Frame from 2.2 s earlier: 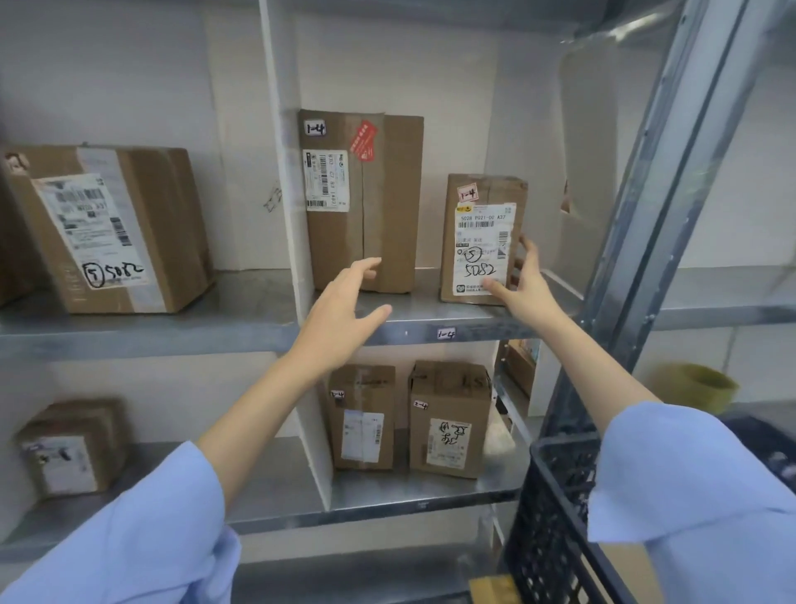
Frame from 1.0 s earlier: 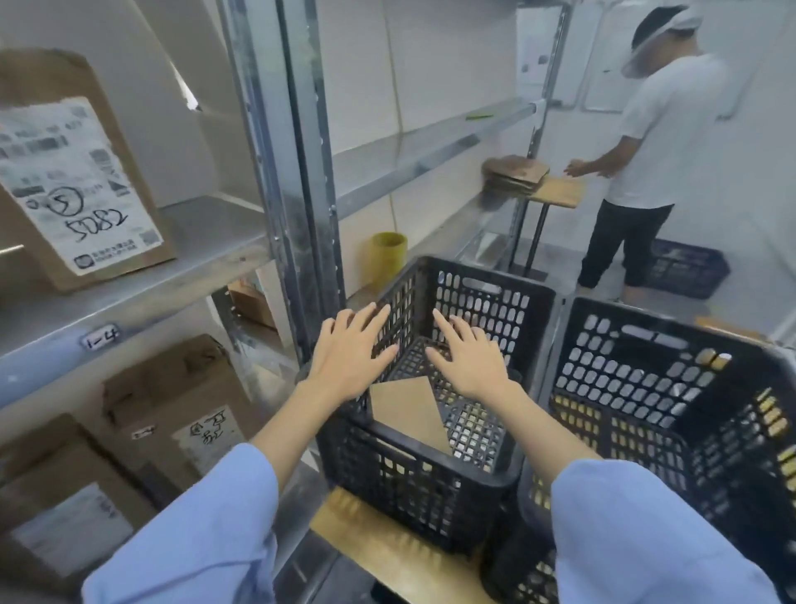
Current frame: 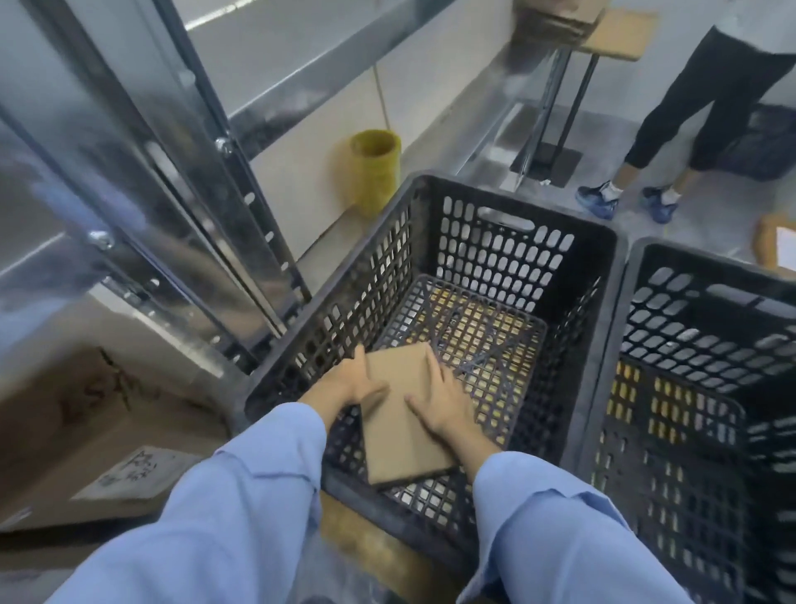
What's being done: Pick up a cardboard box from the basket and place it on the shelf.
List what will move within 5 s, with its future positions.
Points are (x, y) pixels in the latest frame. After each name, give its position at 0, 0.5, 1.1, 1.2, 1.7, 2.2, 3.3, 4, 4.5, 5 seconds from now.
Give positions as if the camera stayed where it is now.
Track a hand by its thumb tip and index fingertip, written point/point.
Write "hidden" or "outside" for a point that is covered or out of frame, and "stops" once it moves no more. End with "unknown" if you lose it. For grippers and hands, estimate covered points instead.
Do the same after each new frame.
plain cardboard box with white shipping label and small red-numbered sticker: (403, 413) (413, 377) (417, 366) (420, 358) (438, 297) (437, 344) outside hidden hidden hidden
left hand: (389, 384)/(356, 345) (399, 385)/(381, 337) (401, 385)/(386, 334) (401, 379)/(386, 328) (412, 312)/(391, 257) (396, 336)/(364, 271) outside/(56, 551) unknown
right hand: (406, 392)/(432, 345) (432, 365)/(460, 325) (433, 362)/(462, 344) (436, 355)/(465, 335) (452, 296)/(494, 264) (453, 323)/(513, 279) outside/(397, 485) outside unknown

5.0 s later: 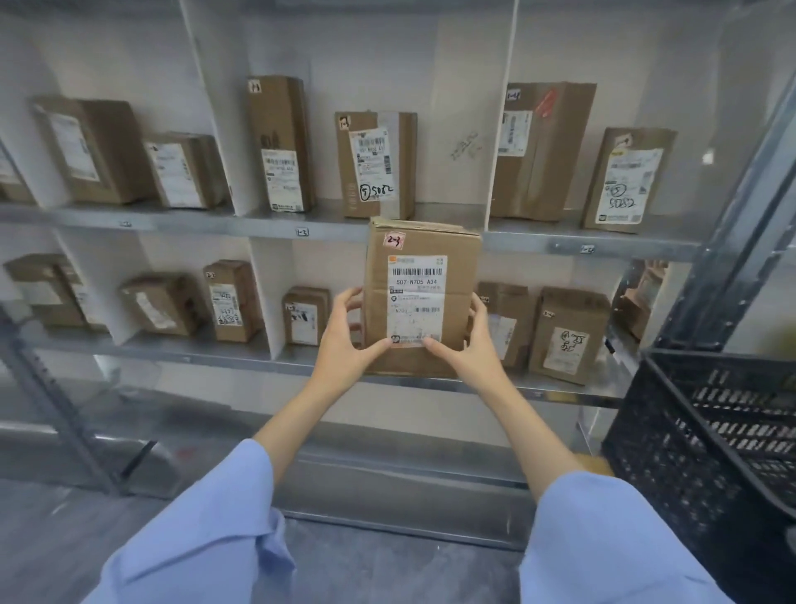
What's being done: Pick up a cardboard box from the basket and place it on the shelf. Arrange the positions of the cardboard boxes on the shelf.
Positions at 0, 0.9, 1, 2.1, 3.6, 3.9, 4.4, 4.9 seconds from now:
plain cardboard box with white shipping label and small red-numbered sticker: (420, 299) (344, 298) (350, 299) (384, 309) stops
left hand: (393, 341)/(363, 290) (328, 330)/(314, 290) (334, 330)/(321, 292) (346, 329)/(341, 315) (499, 337)/(503, 306) (528, 311)/(523, 289) (522, 311)/(512, 296) (521, 319)/(512, 302)
right hand: (423, 344)/(464, 295) (349, 330)/(383, 295) (356, 329)/(388, 296) (387, 337)/(413, 315) (568, 345)/(596, 317) (592, 321)/(612, 292) (587, 324)/(588, 297) (595, 325)/(592, 299)

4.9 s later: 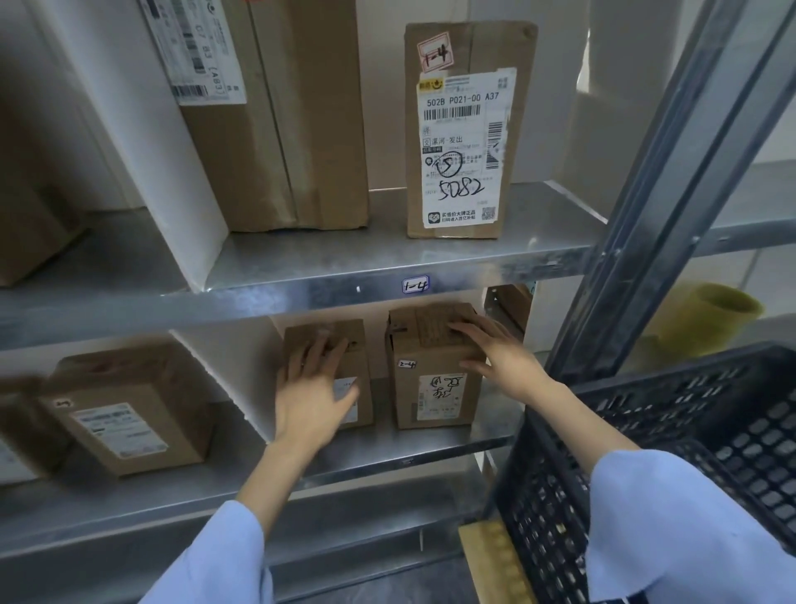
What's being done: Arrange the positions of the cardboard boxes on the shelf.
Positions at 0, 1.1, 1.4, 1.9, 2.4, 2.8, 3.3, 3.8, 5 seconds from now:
small upright cardboard box marked 1-4 and 5082: (464, 132) (464, 132) (464, 132) (453, 139) (447, 138) (456, 134) stops
left hand: (353, 385)/(341, 350) (348, 347)/(335, 273) (352, 275)/(334, 208) (364, 252)/(342, 207) (378, 249)/(351, 204) (295, 270)/(276, 203) outside outside outside
right hand: (463, 365)/(455, 323) (469, 320)/(490, 254) (473, 261)/(485, 209) (476, 238)/(472, 202) (468, 238)/(462, 202) (368, 245)/(366, 192) outside/(8, 210) outside outside

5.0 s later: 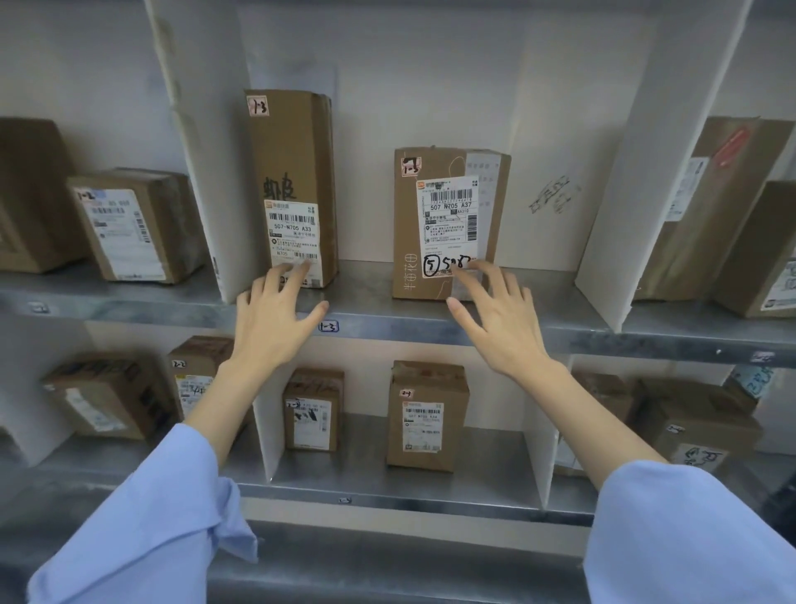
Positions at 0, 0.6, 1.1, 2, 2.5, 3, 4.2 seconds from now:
left hand: (324, 300)/(306, 262) (328, 413)/(317, 381) (331, 426)/(327, 397) (304, 440)/(298, 407) (149, 440)/(135, 402) (76, 400)/(80, 380) (43, 390)/(56, 360)
right hand: (454, 297)/(457, 269) (430, 420)/(435, 384) (445, 426)/(445, 382) (383, 426)/(392, 387) (206, 460)/(209, 404) (184, 392)/(199, 350) (136, 383)/(169, 341)

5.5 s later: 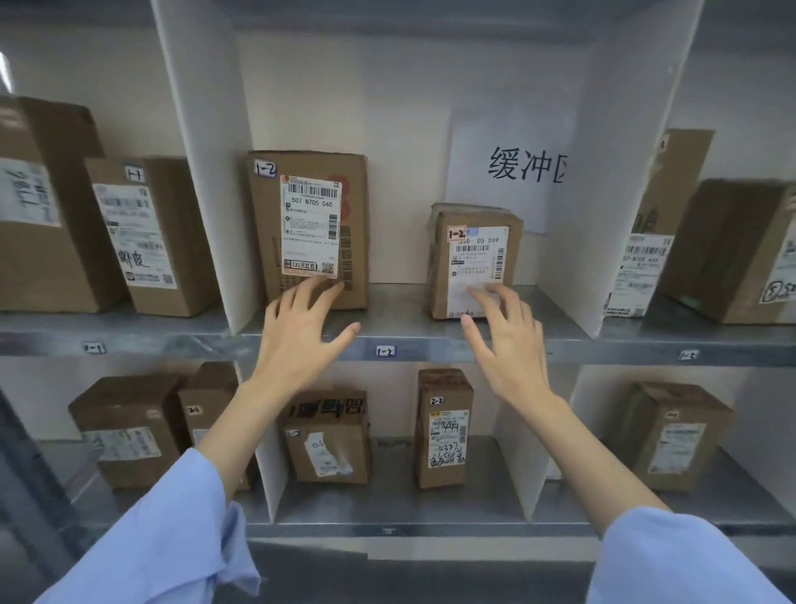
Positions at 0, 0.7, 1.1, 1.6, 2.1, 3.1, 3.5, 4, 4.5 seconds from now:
left hand: (354, 322)/(339, 287) (161, 365)/(145, 321) (30, 317)/(9, 269) outside (43, 325)/(30, 281) (46, 449)/(53, 404) (96, 437)/(99, 403) (119, 440)/(119, 401) (116, 442)/(116, 403)
right hand: (468, 316)/(472, 292) (291, 342)/(293, 299) (114, 314)/(121, 266) (128, 309)/(124, 257) (157, 309)/(165, 270) (179, 428)/(187, 400) (205, 430)/(210, 382) (219, 412)/(222, 379) (218, 415)/(221, 383)

